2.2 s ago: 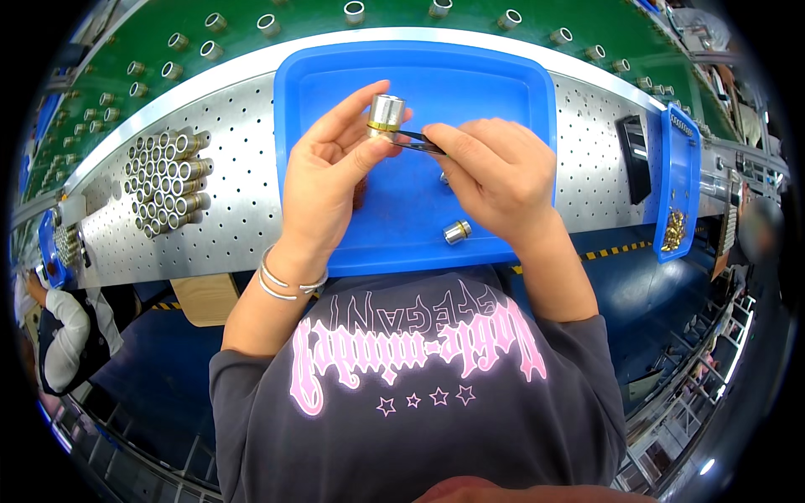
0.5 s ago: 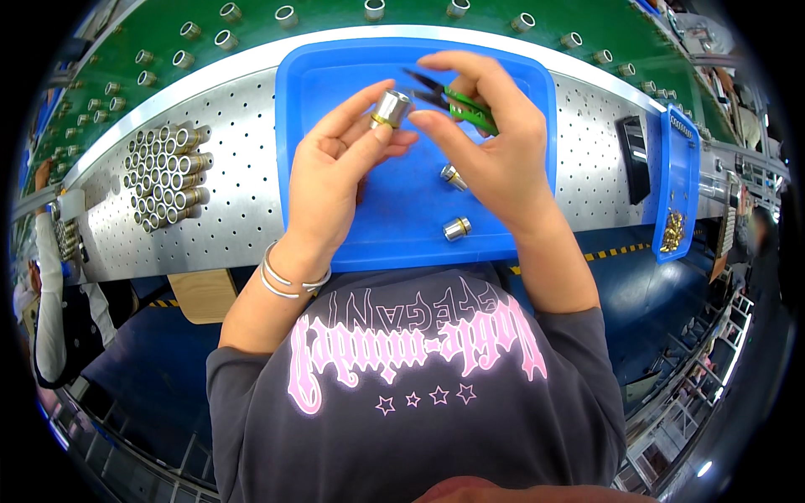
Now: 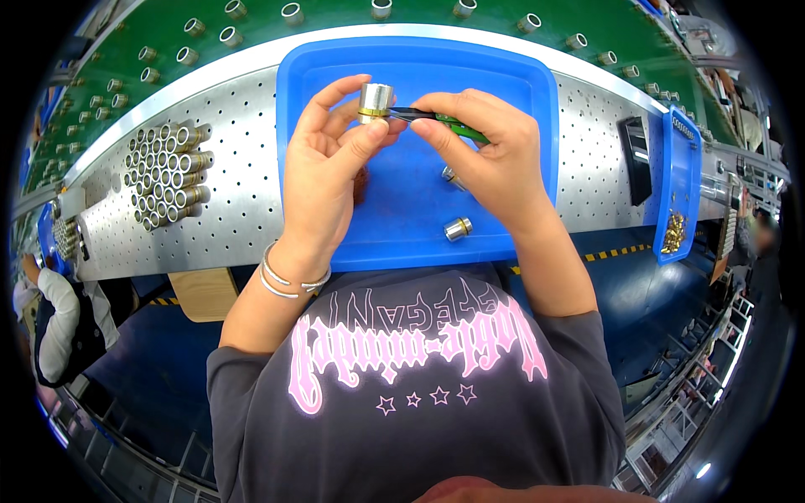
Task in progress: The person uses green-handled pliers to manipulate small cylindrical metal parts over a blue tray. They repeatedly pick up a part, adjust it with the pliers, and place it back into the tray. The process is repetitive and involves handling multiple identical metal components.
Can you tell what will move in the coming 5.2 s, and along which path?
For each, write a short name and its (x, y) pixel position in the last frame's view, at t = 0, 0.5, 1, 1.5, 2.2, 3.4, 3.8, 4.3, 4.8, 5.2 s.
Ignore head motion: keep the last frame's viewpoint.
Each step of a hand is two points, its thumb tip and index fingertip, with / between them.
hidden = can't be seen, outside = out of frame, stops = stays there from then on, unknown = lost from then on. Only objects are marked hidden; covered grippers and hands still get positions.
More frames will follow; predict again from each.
green-handled snips: (443, 122) (448, 125) (442, 125) (527, 23) outside (478, 107) (470, 127) (451, 115) (487, 95) (484, 58)
silver cylindrical fitting with yellow ring: (375, 103) (384, 106) (402, 126) (508, 20) hidden (537, 11) stops
silver cylindrical fitting with yellow ring: hidden hidden hidden outside outside (372, 104) (368, 100) (414, 147) (386, 112) (401, 126)
left hand: (383, 124)/(364, 81) (392, 129)/(370, 83) (404, 140)/(403, 100) (387, 157)/(399, 157) (390, 145)/(402, 134) (364, 120)/(370, 83) (362, 114)/(366, 79) (405, 159)/(400, 93) (377, 125)/(381, 87) (397, 147)/(392, 94)
right hand: (418, 127)/(425, 111) (425, 128)/(430, 118) (420, 132)/(419, 115) (515, 18)/(520, 13) outside (424, 119)/(424, 114) (427, 135)/(429, 131) (435, 128)/(424, 109) (442, 106)/(444, 108) (438, 56)/(436, 63)

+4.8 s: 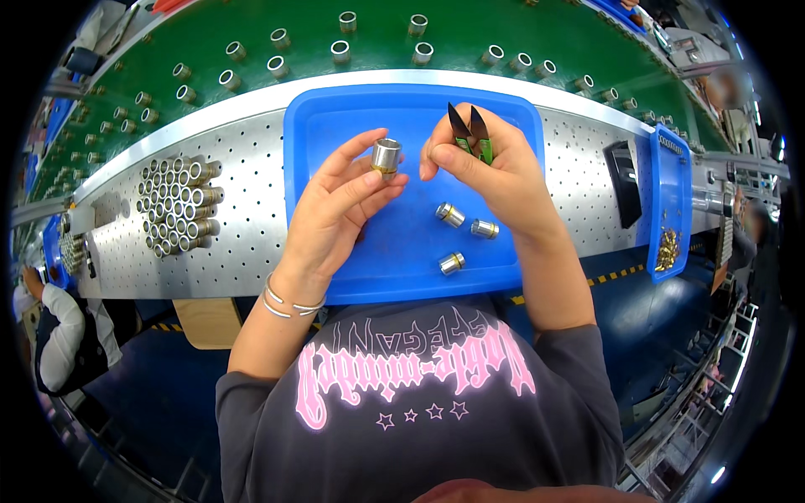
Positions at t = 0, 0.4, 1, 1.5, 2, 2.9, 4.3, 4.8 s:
green-handled snips: (474, 142) (471, 107) (549, 118) (563, 123) (482, 96) (435, 160) stops
silver cylindrical fitting with yellow ring: (386, 157) (400, 171) (379, 156) (377, 154) (368, 148) (374, 147) (384, 162) (367, 147)
left hand: (378, 171)/(381, 133) (396, 190)/(391, 140) (373, 170)/(376, 130) (376, 172)/(375, 131) (371, 165)/(367, 126) (374, 163)/(367, 126) (388, 177)/(392, 135) (377, 162)/(370, 124)
right hand: (435, 154)/(437, 154) (430, 109)/(429, 114) (522, 105)/(507, 111) (527, 118)/(507, 109) (477, 94)/(458, 75) (411, 163)/(417, 151) (426, 172)/(418, 156) (416, 173)/(418, 144)

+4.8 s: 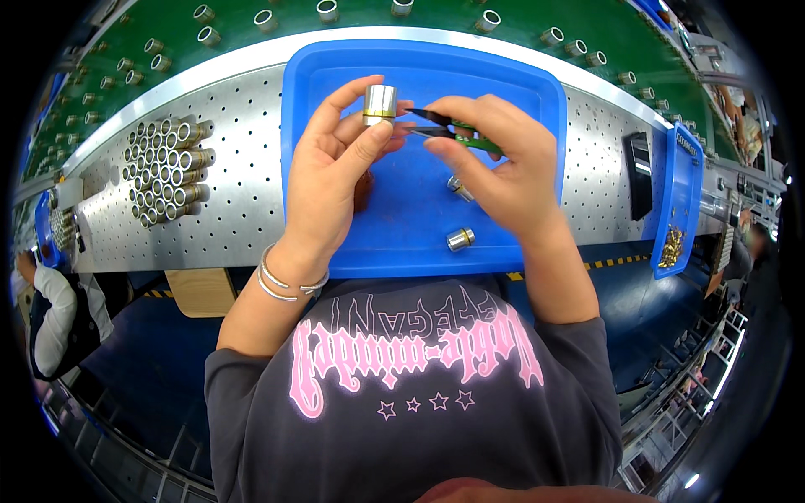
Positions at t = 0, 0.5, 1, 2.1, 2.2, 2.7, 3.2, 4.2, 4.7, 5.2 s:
green-handled snips: (457, 132) (453, 132) (475, 97) (492, 19) (486, 36) (414, 138) (423, 141) (492, 138) (491, 105) (512, 82)
silver cylindrical fitting with yellow ring: (380, 104) (368, 102) (357, 100) (313, 5) stops
silver cylindrical fitting with yellow ring: hidden hidden hidden (442, 19) (428, 40) (413, 78) (395, 123) (388, 104) (417, 131) (418, 133)
right hand: (432, 139)/(437, 106) (427, 137)/(429, 118) (448, 108)/(452, 92) (461, 19)/(458, 14) (451, 40)/(445, 34) (413, 128)/(403, 110) (412, 138)/(411, 116) (447, 143)/(452, 133) (449, 109)/(445, 112) (481, 65)/(458, 92)

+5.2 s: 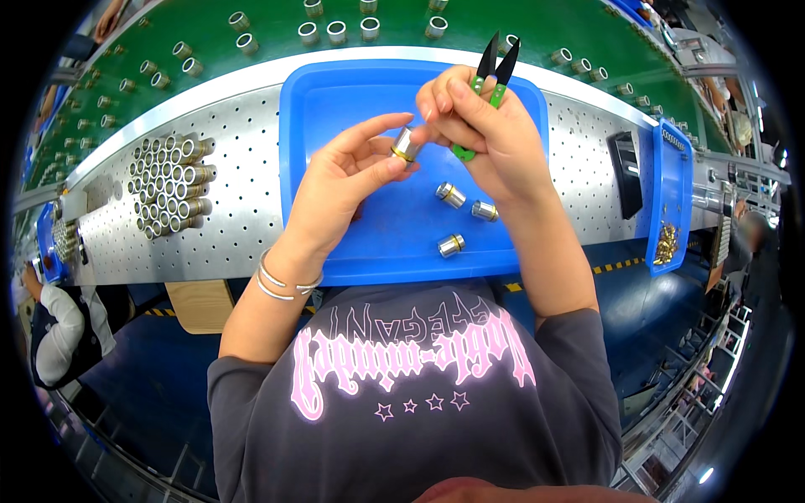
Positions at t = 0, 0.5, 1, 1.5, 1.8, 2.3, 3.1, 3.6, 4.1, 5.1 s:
green-handled snips: (487, 91) (554, 87) (594, 115) (595, 98) (471, 64) (435, 134) (432, 142) (451, 130) (444, 138) (442, 140)
silver cylindrical fitting with yellow ring: (406, 145) (387, 125) (385, 123) (395, 136) (375, 118) (379, 116) (383, 124) (388, 125) (390, 134) (382, 125)
left hand: (403, 161)/(405, 118) (383, 139)/(384, 101) (383, 137)/(384, 101) (391, 150)/(395, 110) (375, 130)/(375, 97) (380, 134)/(372, 97) (381, 135)/(381, 101) (380, 135)/(386, 102) (395, 150)/(398, 112) (389, 141)/(383, 98)
right hand: (458, 78)/(439, 104) (541, 62)/(520, 73) (579, 95)/(542, 122) (573, 79)/(512, 88) (470, 74)/(446, 63) (413, 140)/(419, 123) (413, 146)/(417, 132) (421, 130)/(423, 117) (426, 138)/(425, 125) (419, 144)/(418, 124)

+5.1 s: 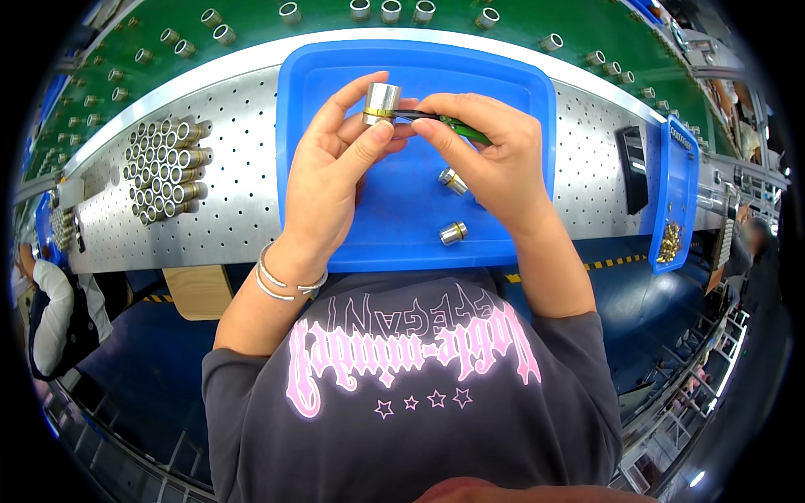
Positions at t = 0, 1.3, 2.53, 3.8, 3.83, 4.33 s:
green-handled snips: (445, 122) outside (464, 104) (489, 100) (491, 99) (500, 81)
silver cylindrical fitting with yellow ring: (381, 103) (270, 18) (290, 11) stops
silver cylindrical fitting with yellow ring: hidden outside (393, 100) (418, 124) (414, 120) (410, 114)
left hand: (389, 122)/(384, 78) (271, 23)/(272, 12) (375, 107)/(386, 75) (411, 140)/(416, 90) (408, 134)/(413, 89) (408, 130)/(411, 89)
right hand: (421, 126)/(420, 105) outside (422, 115)/(421, 108) (456, 109)/(452, 102) (458, 107)/(454, 101) (455, 86)/(446, 93)

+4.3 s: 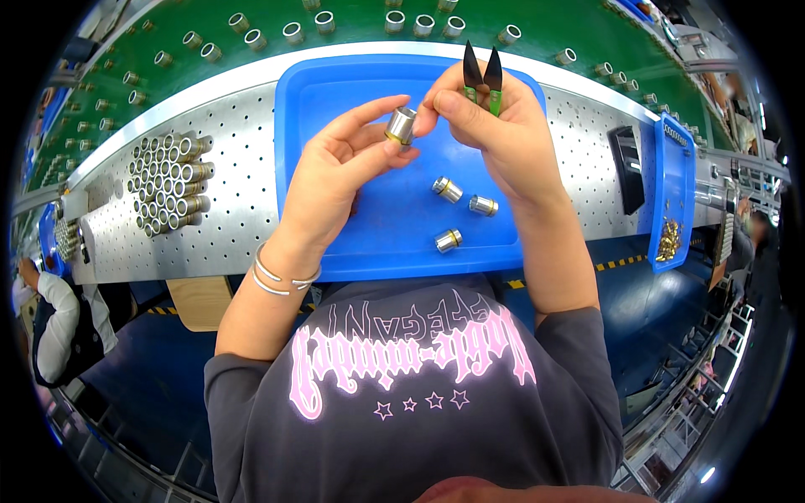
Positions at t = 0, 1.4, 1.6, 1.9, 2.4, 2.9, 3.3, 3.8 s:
green-handled snips: (483, 91) (571, 94) (576, 81) (480, 69) (434, 122) (442, 121) (436, 130) (448, 122)
silver cylindrical fitting with yellow ring: (401, 126) (389, 116) (393, 123) (376, 105) (377, 105) (380, 110) (380, 113) (386, 115)
left hand: (399, 142)/(402, 101) (387, 135)/(388, 93) (390, 140)/(392, 97) (373, 120)/(373, 85) (375, 121)/(371, 86) (378, 125)/(375, 88) (373, 124)/(381, 93) (380, 128)/(386, 93)
right hand: (440, 98)/(432, 105) (528, 81)/(500, 70) (536, 69)/(505, 45) (473, 61)/(458, 44) (414, 128)/(418, 113) (416, 130)/(420, 112) (417, 135)/(420, 122) (420, 124)/(426, 112)

